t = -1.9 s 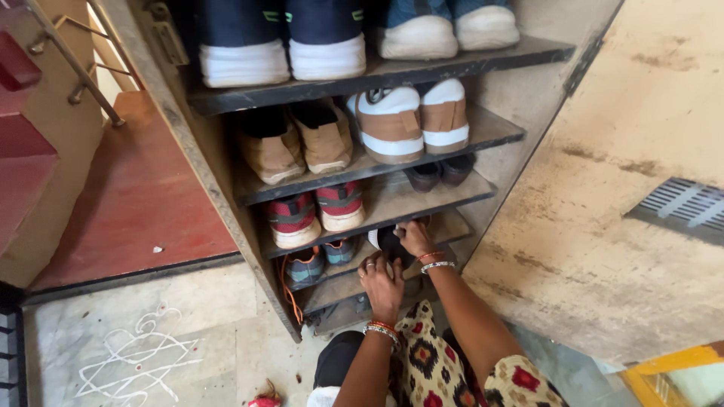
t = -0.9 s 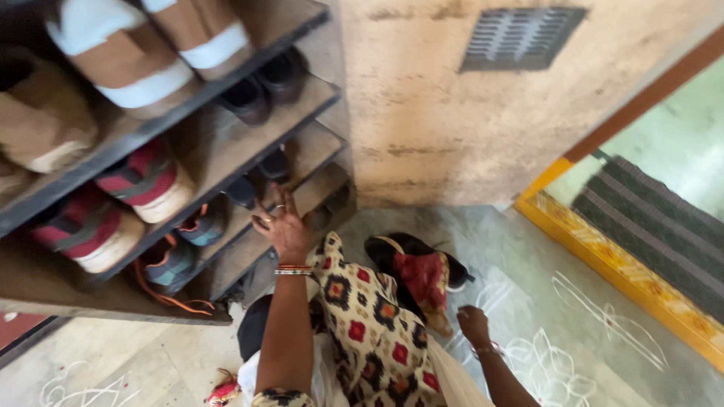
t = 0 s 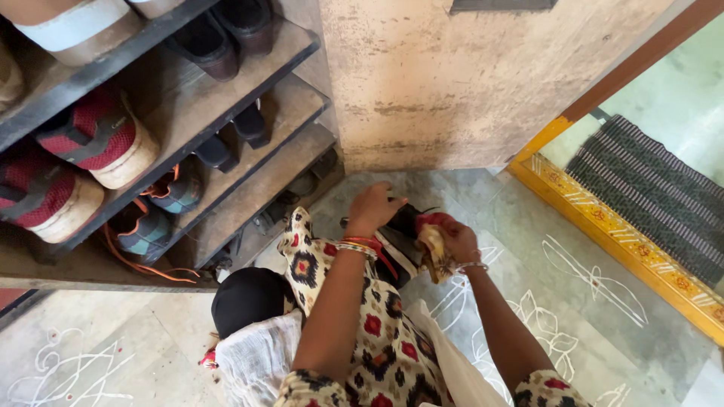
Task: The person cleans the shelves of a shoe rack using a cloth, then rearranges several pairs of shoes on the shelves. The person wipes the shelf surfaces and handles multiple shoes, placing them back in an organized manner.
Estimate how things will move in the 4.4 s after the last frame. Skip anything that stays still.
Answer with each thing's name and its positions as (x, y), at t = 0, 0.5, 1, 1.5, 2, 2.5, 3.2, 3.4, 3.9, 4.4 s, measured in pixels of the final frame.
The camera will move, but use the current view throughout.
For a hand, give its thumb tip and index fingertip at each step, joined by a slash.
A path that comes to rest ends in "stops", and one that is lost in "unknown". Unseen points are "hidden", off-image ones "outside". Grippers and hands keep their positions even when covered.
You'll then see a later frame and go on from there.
red and yellow cloth: (434, 240) (422, 260) (425, 245) (408, 197) (386, 194) (388, 222) (323, 198) (326, 209) (344, 183) (353, 163)
black sneaker with red stripe: (391, 253) (368, 235) (358, 216) (369, 175) (346, 186) (310, 177) (295, 171) (313, 161) (322, 186) (323, 183)
left hand: (406, 201)/(391, 190) (405, 218)/(393, 212) (397, 211)/(382, 209) (378, 176)/(377, 202) (359, 196)/(383, 212) (338, 183)/(335, 181) (311, 184)/(312, 180) (306, 185)/(313, 175) (307, 181)/(314, 179) (317, 188)/(317, 185)
right hand: (433, 231)/(442, 225) (373, 259)/(377, 240) (379, 249)/(394, 228) (398, 209)/(403, 189) (386, 227)/(375, 201) (391, 230)/(382, 211) (320, 204)/(319, 182) (318, 214)/(317, 199) (337, 186)/(344, 169) (349, 167)/(354, 147)

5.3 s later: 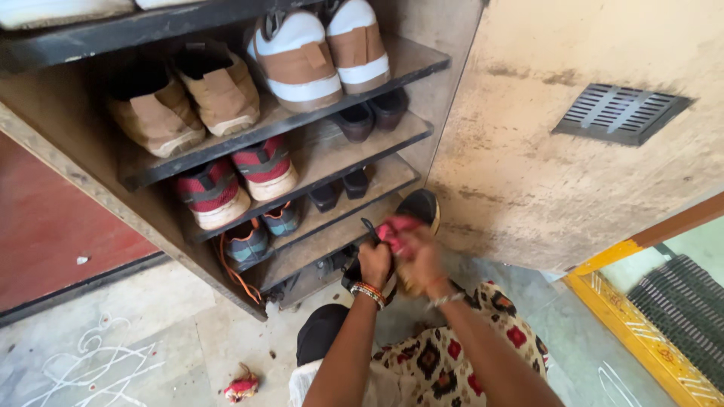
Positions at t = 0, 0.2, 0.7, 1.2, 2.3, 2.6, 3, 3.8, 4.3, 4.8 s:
red and yellow cloth: (399, 240) (417, 228) (427, 226) (417, 240) (387, 230) (389, 245) (397, 235) (403, 233) (439, 225) (410, 225)
black sneaker with red stripe: (400, 232) (389, 237) (386, 235) (377, 244) (392, 228) (393, 233) (379, 238) (382, 240) (379, 234) (375, 229)
left hand: (383, 235)/(379, 235) (385, 234)/(376, 239) (400, 247)/(389, 237) (402, 248)/(391, 243) (386, 250)/(387, 239) (368, 237)/(376, 232) (381, 238)/(379, 240) (383, 230)/(388, 236) (390, 232)/(389, 242) (407, 242)/(403, 244)
right hand: (403, 239)/(401, 234) (422, 236)/(425, 215) (426, 228)/(429, 219) (424, 244)/(420, 227) (394, 261)/(384, 230) (404, 266)/(389, 246) (411, 256)/(405, 232) (421, 243)/(419, 232) (439, 224)/(448, 218) (421, 231)/(423, 222)

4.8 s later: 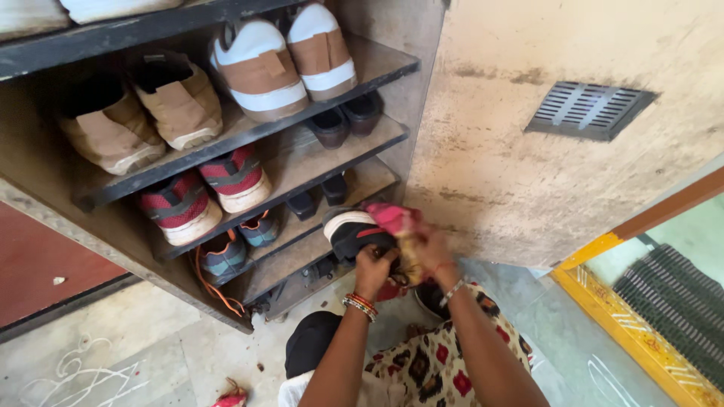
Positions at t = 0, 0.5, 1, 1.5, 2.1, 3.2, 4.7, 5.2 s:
red and yellow cloth: (398, 232) (383, 226) (403, 221) (414, 229) (400, 236) (383, 236) (391, 254) (413, 266)
black sneaker with red stripe: (362, 236) (357, 236) (360, 238) (366, 236) (366, 232) (371, 261) (362, 249) (380, 256)
left hand: (394, 249)/(391, 251) (392, 248)/(390, 250) (386, 247)/(383, 249) (388, 249)/(377, 248) (376, 236)/(379, 235) (369, 240)/(381, 250) (359, 228)/(364, 244) (362, 230)/(362, 246)
right hand: (409, 237)/(411, 228) (410, 243)/(405, 232) (417, 235)/(412, 219) (420, 235)/(415, 219) (401, 242)/(401, 230) (394, 243)/(396, 222) (404, 251)/(402, 240) (418, 239)/(415, 226)

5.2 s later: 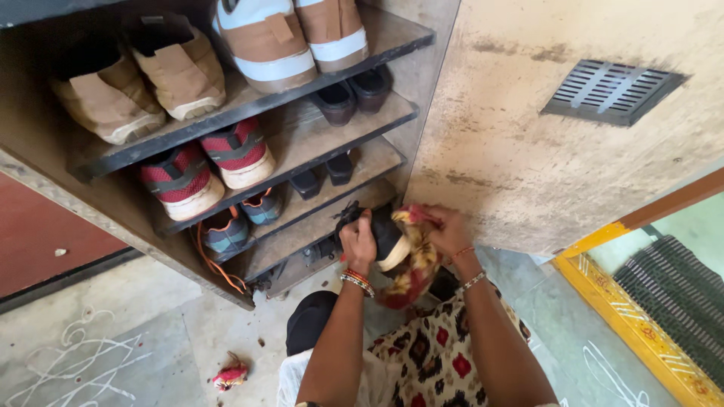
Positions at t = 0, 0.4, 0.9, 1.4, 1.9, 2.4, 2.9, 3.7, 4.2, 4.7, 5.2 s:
red and yellow cloth: (415, 249) (392, 242) (396, 245) (401, 251) (403, 244) (385, 235) (387, 234) (393, 253) (399, 225) (397, 213) (382, 210)
black sneaker with red stripe: (382, 237) (374, 246) (378, 240) (380, 239) (378, 238) (373, 245) (374, 243) (376, 260) (377, 235) (379, 237) (377, 242)
left hand: (365, 210)/(364, 227) (369, 213)/(371, 223) (367, 214)/(362, 232) (371, 220)/(371, 226) (368, 217)/(366, 230) (361, 214)/(362, 227) (363, 212)/(363, 227) (385, 227)/(374, 231) (370, 220)/(369, 222) stops
right hand: (421, 222)/(419, 208) (393, 251)/(392, 233) (398, 233)/(395, 222) (404, 226)/(398, 216) (403, 222)/(397, 214) (391, 237)/(393, 225) (388, 238)/(393, 222) (394, 233)/(393, 227) (399, 219)/(402, 206) (400, 218)/(404, 209) (397, 232)/(398, 218)

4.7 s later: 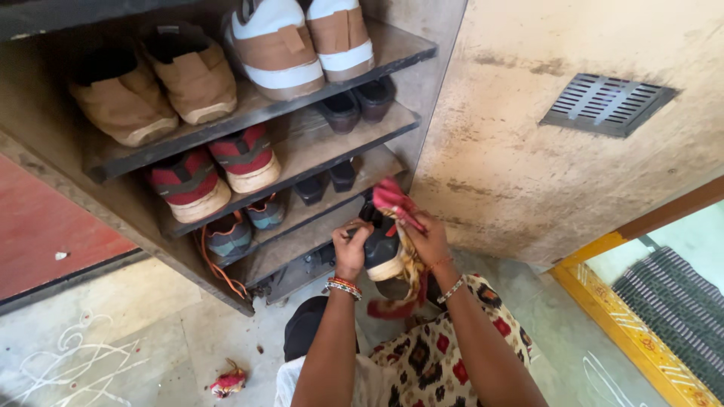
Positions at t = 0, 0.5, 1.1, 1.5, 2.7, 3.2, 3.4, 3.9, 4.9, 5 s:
red and yellow cloth: (399, 220) (385, 216) (379, 218) (396, 222) (408, 220) (413, 219) (395, 226) (401, 225) (373, 217) (378, 215)
black sneaker with red stripe: (381, 243) (379, 248) (376, 247) (379, 241) (383, 236) (384, 239) (373, 253) (378, 243) (381, 222) (382, 226)
left hand: (368, 228)/(371, 230) (370, 225)/(372, 230) (370, 225)/(371, 228) (371, 227)/(371, 231) (371, 231)/(373, 234) (374, 231)/(372, 222) (378, 238)/(367, 235) (384, 235)/(366, 232) (373, 229)/(363, 223) (377, 229)/(365, 225)
right hand: (403, 225)/(407, 216) (399, 238)/(401, 225) (395, 242)/(395, 228) (401, 228)/(404, 223) (410, 221)/(417, 223) (409, 225)/(418, 214) (393, 236)/(403, 221) (405, 233)/(415, 219) (383, 249)/(376, 222) (392, 242)/(383, 218)

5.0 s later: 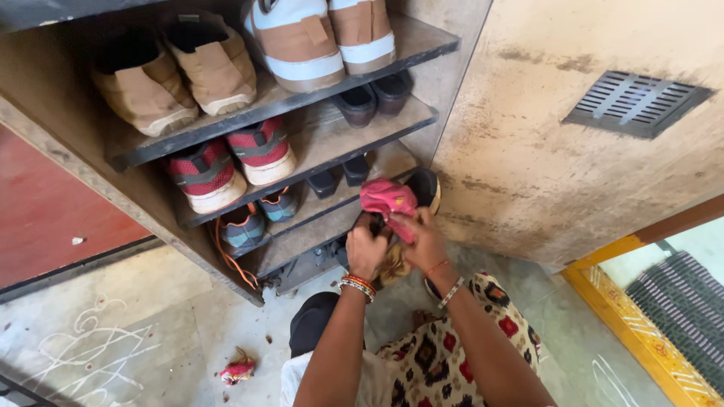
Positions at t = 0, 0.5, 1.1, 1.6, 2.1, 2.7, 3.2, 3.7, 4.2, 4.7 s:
red and yellow cloth: (390, 211) (397, 209) (411, 203) (426, 206) (392, 211) (456, 193) (435, 202) (432, 215) (435, 206) (430, 209)
black sneaker with red stripe: (394, 223) (392, 224) (387, 224) (394, 223) (379, 220) (381, 228) (377, 228) (401, 247) (406, 230) (399, 231)
left hand: (388, 226)/(376, 221) (391, 227)/(378, 221) (392, 227)/(378, 222) (394, 229)/(381, 223) (384, 227)/(373, 220) (391, 236)/(382, 224) (385, 238)/(388, 226) (394, 242)/(388, 232) (391, 225)/(396, 227) (388, 220)/(390, 220)
right hand: (403, 239)/(395, 214) (401, 240)/(395, 216) (412, 227)/(413, 206) (429, 219)/(440, 199) (397, 256)/(409, 202) (461, 201)/(482, 188) (439, 210)/(453, 186) (440, 218)/(450, 197) (449, 215)/(458, 193) (446, 217)/(451, 195)

